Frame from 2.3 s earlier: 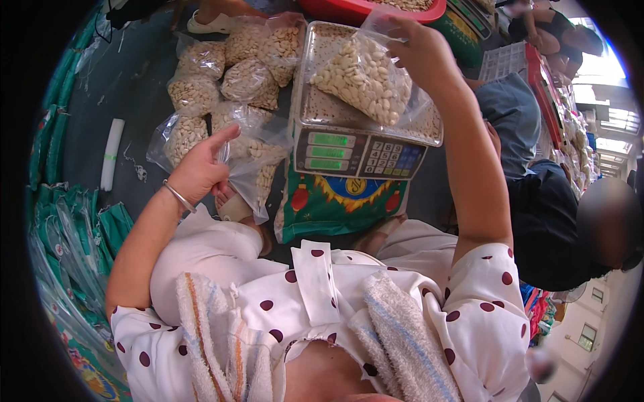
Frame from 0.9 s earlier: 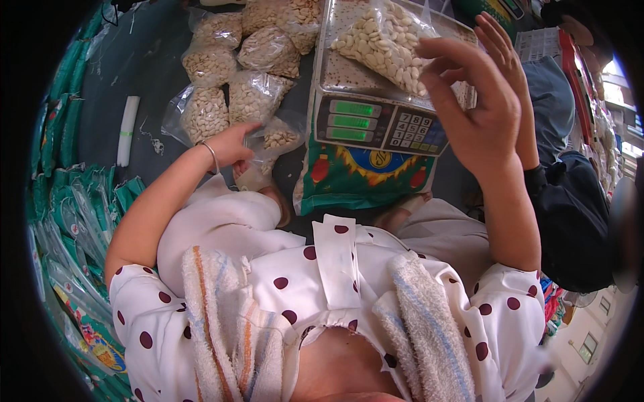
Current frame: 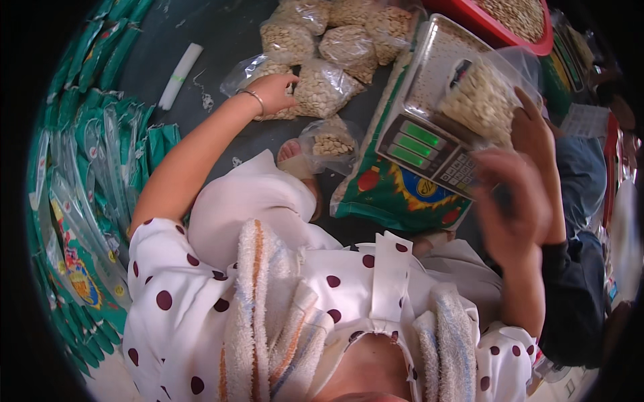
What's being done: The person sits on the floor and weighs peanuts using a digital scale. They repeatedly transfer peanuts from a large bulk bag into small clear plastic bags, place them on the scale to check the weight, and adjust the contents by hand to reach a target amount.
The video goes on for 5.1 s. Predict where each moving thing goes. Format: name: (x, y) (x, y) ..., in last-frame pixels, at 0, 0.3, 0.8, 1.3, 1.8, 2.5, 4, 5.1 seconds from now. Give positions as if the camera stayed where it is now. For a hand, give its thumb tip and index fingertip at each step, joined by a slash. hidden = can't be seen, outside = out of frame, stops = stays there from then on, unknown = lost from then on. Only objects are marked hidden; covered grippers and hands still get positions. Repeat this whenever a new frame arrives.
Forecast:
clear bag of pale seeds: (390, 30) (390, 30) (390, 30) (373, 19) outside (511, 94) (472, 84) (482, 89)
left hand: (293, 105)/(296, 84) (301, 98)/(301, 82) (298, 79)/(300, 63) (274, 31)/(275, 11) outside (459, 98)/(468, 94) (398, 99)/(427, 82) (356, 99)/(371, 76)
right hand: (491, 186)/(494, 163) (369, 139)/(362, 119) (382, 35)/(388, 33) outside outside (554, 144)/(551, 126) (492, 86)/(487, 64) (356, 159)/(355, 149)

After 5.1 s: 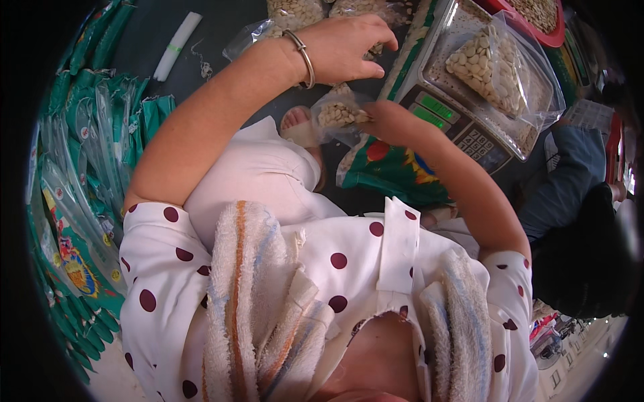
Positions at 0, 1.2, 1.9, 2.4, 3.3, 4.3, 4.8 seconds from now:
left hand: (373, 66)/(389, 44) (379, 72)/(398, 51) (331, 72)/(350, 50) (359, 83)/(374, 60) (384, 78)/(407, 61) (373, 78)/(397, 57) (395, 68)/(422, 45)
right hand: (365, 129)/(364, 119) (413, 145)/(402, 135) (335, 118)/(332, 114) (340, 138)/(342, 137) (544, 70)/(539, 54) (421, 145)/(411, 145) (566, 114)/(593, 91)

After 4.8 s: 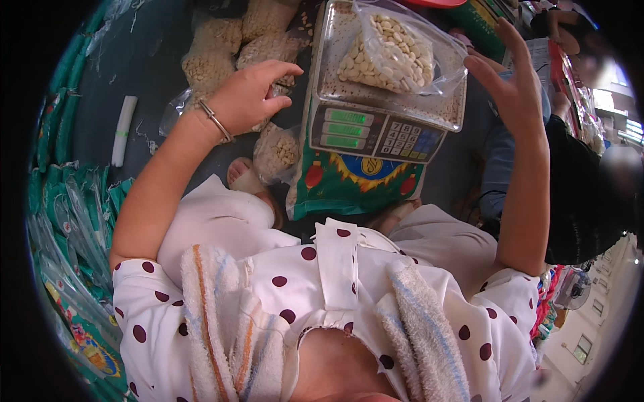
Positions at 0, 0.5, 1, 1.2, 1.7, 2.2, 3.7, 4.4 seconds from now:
clear bag of pale seeds: (390, 54) (396, 64) (494, 111) (495, 126) hidden hidden (467, 121) (467, 121)
clear bag of pale seeds: (181, 106) (181, 106) (181, 106) (181, 106) (181, 106) (179, 119) (429, 62) (392, 59)
left hand: (285, 101)/(301, 69) (391, 43)/(404, 35) (261, 32)/(267, 22) (221, 71)/(221, 62) (183, 110)/(171, 99) (177, 108)/(174, 112) (377, 47)/(424, 29) (351, 84)/(352, 79)
right hand: (462, 64)/(491, 25) (404, 56)/(415, 31) (537, 105)/(533, 101) (528, 128)/(526, 122) (495, 83)/(497, 73) (419, 51)/(412, 39) (475, 54)/(480, 37) (400, 57)/(391, 36)

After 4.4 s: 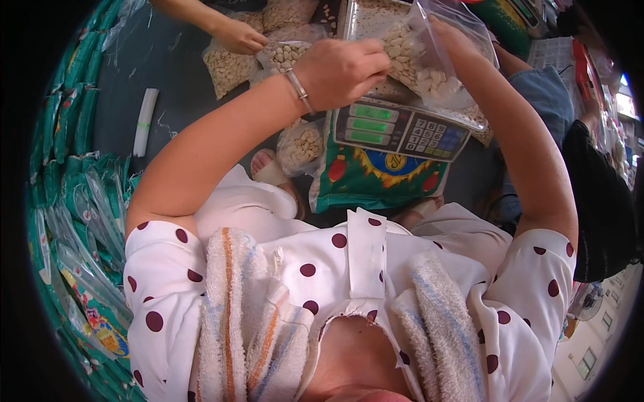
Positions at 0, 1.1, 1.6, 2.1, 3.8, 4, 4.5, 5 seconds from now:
clear bag of pale seeds: (418, 55) (419, 62) (419, 62) (418, 57) (417, 60) (417, 61) (417, 62) (396, 61)
left hand: (376, 80)/(377, 75) (280, 142)/(306, 115) (272, 147)/(298, 115) (275, 150)/(299, 137) (278, 152)/(300, 133) (279, 152)/(299, 132) (278, 153)/(299, 133) (278, 160)/(299, 129)
right hand: (425, 53)/(416, 30) (318, 142)/(317, 138) (297, 153)/(289, 139) (475, 29)/(465, 25) (461, 31)/(457, 22) (460, 31)/(455, 20) (458, 39)/(453, 32) (397, 110)/(379, 105)

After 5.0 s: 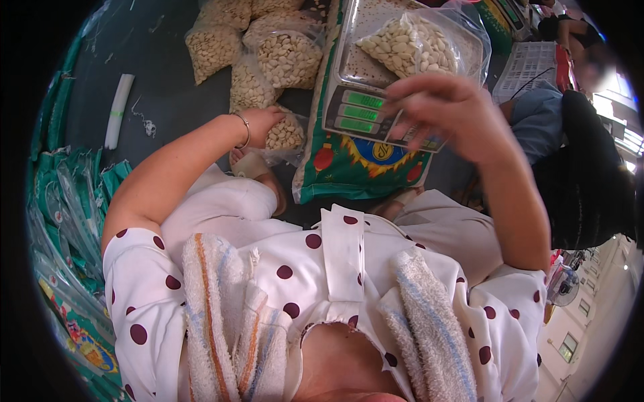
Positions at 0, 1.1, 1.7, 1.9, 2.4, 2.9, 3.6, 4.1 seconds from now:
clear bag of pale seeds: (415, 46) (415, 46) (425, 53) (420, 54) (420, 54) (420, 54) (520, 111) (474, 111)
left hand: (262, 147)/(285, 116) (258, 146)/(285, 113) (260, 142)/(286, 112) (257, 146)/(281, 114) (257, 146)/(283, 112) (349, 84)/(386, 55) (280, 41)/(260, 10) (257, 39)/(248, 41)
right hand: (414, 97)/(393, 91) (326, 157)/(317, 156) (499, 42)/(496, 21) (498, 62)/(488, 38) (296, 152)/(289, 140) (519, 48)/(502, 54) (561, 113)/(556, 107) (511, 114)/(511, 113)

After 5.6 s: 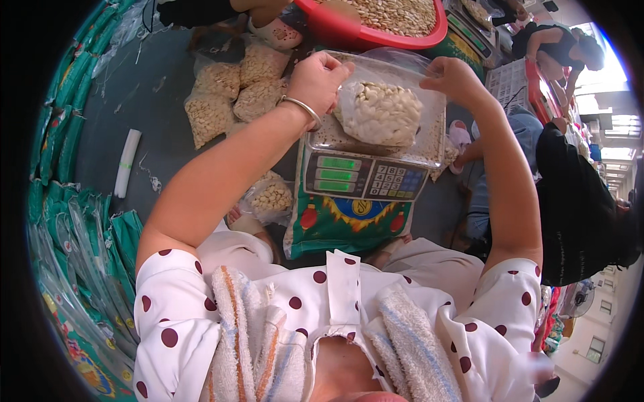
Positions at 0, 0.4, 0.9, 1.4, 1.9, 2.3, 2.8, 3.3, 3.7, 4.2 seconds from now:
left hand: (356, 62)/(345, 70) (375, 75)/(359, 76) (368, 71)/(358, 74) (355, 77)/(346, 80) (325, 101)/(318, 99) (314, 128)/(311, 122) (311, 127)/(309, 123) (311, 131)/(309, 127) (287, 174)/(285, 169) (264, 184)/(262, 178)
right hand: (427, 80)/(431, 68) (389, 81)/(384, 76) (378, 120)/(376, 92) (383, 93)/(387, 84) (401, 79)/(405, 78) (393, 86)/(397, 81) (420, 66)/(418, 72) (436, 67)/(438, 75) (335, 192)/(339, 201) (262, 204)/(260, 192)

